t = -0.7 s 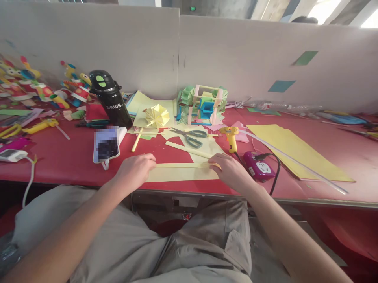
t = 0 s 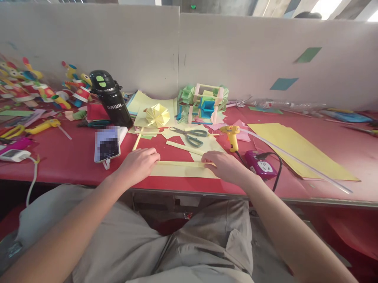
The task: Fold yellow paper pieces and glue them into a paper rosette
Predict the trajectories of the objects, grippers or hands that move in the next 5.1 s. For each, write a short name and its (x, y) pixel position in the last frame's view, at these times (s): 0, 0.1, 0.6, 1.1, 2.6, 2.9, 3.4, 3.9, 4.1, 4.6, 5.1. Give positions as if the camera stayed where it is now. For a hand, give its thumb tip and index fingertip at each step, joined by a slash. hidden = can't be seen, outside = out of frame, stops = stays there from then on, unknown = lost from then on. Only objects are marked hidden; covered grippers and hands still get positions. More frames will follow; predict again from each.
left hand: (153, 160)/(155, 165) (150, 163)/(154, 167) (162, 179)/(166, 167) (160, 178)/(170, 170) (151, 175)/(160, 173) (161, 180)/(166, 170) (169, 185)/(171, 166) (170, 188)/(170, 163) (169, 190)/(168, 164) (172, 191)/(172, 166) (161, 169)/(166, 172)
right hand: (207, 164)/(204, 164) (209, 164)/(205, 165) (207, 174)/(194, 166) (186, 170)/(175, 167) (183, 167)/(175, 168) (183, 169)/(176, 168) (187, 179)/(179, 166) (190, 180)/(183, 165) (199, 181)/(191, 165) (197, 186)/(191, 166) (203, 171)/(196, 170)

